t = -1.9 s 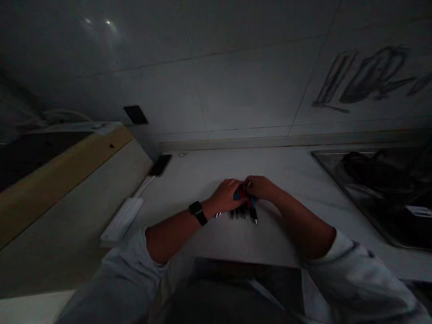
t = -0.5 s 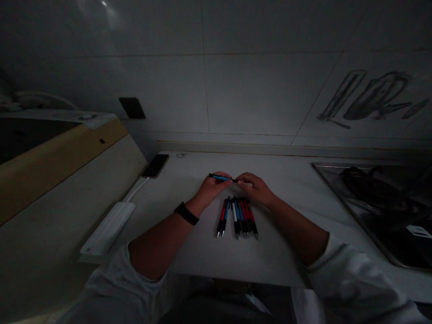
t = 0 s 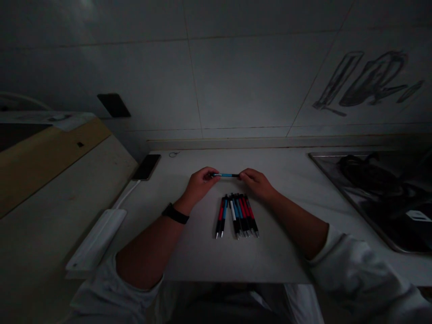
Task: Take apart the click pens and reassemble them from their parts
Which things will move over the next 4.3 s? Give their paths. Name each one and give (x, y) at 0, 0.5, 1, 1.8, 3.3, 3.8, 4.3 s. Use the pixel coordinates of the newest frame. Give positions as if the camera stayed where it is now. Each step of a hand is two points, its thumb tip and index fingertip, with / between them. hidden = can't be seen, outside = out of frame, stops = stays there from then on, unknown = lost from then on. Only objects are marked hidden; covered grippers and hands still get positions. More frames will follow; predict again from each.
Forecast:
black pen grip: (237, 176) (238, 176) (237, 176) (238, 175) (246, 177) stops

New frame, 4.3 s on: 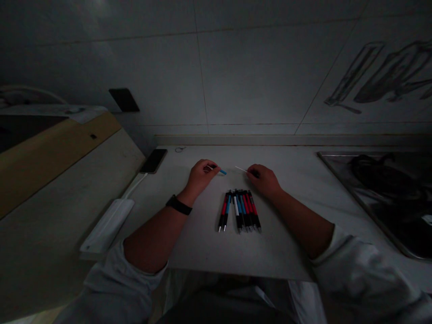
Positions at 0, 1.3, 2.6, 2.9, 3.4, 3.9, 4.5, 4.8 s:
blue click pen barrel: (218, 169) (163, 196) stops
black pen grip: (254, 174) (252, 174) (231, 178) (226, 174) stops
thin white ink refill: (242, 169) (241, 168) (250, 167) (250, 166) (250, 165) (261, 166) stops
left hand: (219, 168)/(216, 167) (168, 191)/(168, 187) (231, 181)/(229, 178) (228, 177)/(226, 175) stops
right hand: (249, 174)/(248, 175) (247, 174)/(245, 175) (246, 169)/(248, 169) (247, 168)/(249, 168) (247, 168)/(248, 168) (262, 169)/(261, 162) (278, 163)/(273, 160) (275, 162)/(272, 161)

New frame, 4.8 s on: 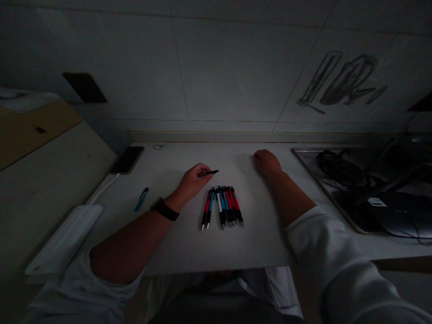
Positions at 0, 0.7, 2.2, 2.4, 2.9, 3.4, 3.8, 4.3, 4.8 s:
thin white ink refill: (242, 165) (242, 165) (242, 165) (242, 165) (242, 165) (242, 165) (239, 165) (235, 165) (231, 165)
right hand: (256, 158)/(253, 157) (251, 160)/(250, 159) (252, 160)/(250, 159) (252, 160)/(250, 159) (252, 161)/(251, 160) (248, 162)/(243, 158) (239, 170)/(234, 170) (240, 171)/(234, 171) (229, 168)/(225, 166)

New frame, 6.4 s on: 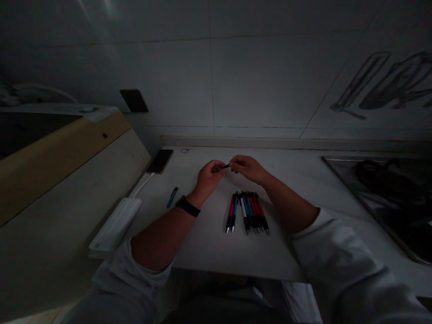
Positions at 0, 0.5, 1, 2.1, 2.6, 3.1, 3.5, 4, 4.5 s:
small silver pen tip: hidden hidden hidden (222, 166) (189, 156) (186, 163) stops
left hand: (226, 169)/(224, 165) (223, 166)/(221, 164) (222, 165)/(220, 165) (223, 167)/(220, 166) (190, 159)/(192, 159) (185, 163)/(187, 164) (183, 162)/(187, 161) (226, 171)/(234, 159) (220, 173)/(228, 160)
right hand: (230, 164)/(230, 167) (232, 160)/(233, 168) (232, 161)/(232, 162) (234, 163)/(230, 161) (235, 160)/(232, 158) (235, 163)/(231, 161) (235, 164)/(230, 162) (232, 163)/(230, 158) (233, 163)/(232, 155)

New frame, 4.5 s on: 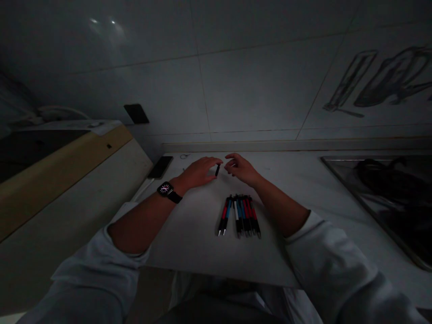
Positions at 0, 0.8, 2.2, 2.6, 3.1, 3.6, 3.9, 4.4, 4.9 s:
black pen grip: (217, 171) (202, 172) stops
small black pen connector: (229, 165) (237, 173) stops
red click pen barrel: (253, 210) (253, 210) (261, 209) (252, 196) (234, 182) (230, 182) stops
black pen grip: (257, 227) (257, 227) (264, 226) (262, 211) (251, 188) (247, 183) stops
left hand: (214, 177)/(222, 164) (200, 178)/(207, 166) (228, 184)/(231, 180) (233, 192)/(237, 183) (226, 182)/(228, 180) (223, 183)/(224, 181) (222, 183)/(223, 182) stops
right hand: (226, 167)/(226, 159) (237, 159)/(236, 153) (260, 202)/(256, 190) (252, 195)/(246, 180) (248, 190)/(246, 189) (249, 183)/(248, 188) stops

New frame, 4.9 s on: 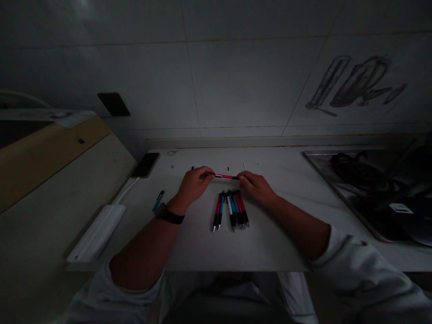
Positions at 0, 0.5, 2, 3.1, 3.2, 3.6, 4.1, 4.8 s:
red click pen barrel: (221, 176) (223, 176) (207, 172) (170, 198) (165, 199) stops
black pen grip: (238, 178) (240, 179) (255, 173) (252, 176) (252, 175) (253, 176) (249, 177) (232, 182)
left hand: (213, 176)/(215, 176) (214, 176)/(215, 175) (201, 171)/(203, 169) (172, 189)/(175, 188) (170, 190)/(173, 189) (166, 194)/(167, 192) (189, 182)/(189, 183) (229, 187)/(223, 180)
right hand: (239, 180)/(238, 180) (237, 182)/(237, 179) (247, 173)/(247, 174) (244, 176)/(244, 176) (244, 176)/(244, 176) (244, 176)/(244, 176) (242, 176)/(240, 177) (237, 175)/(239, 177)

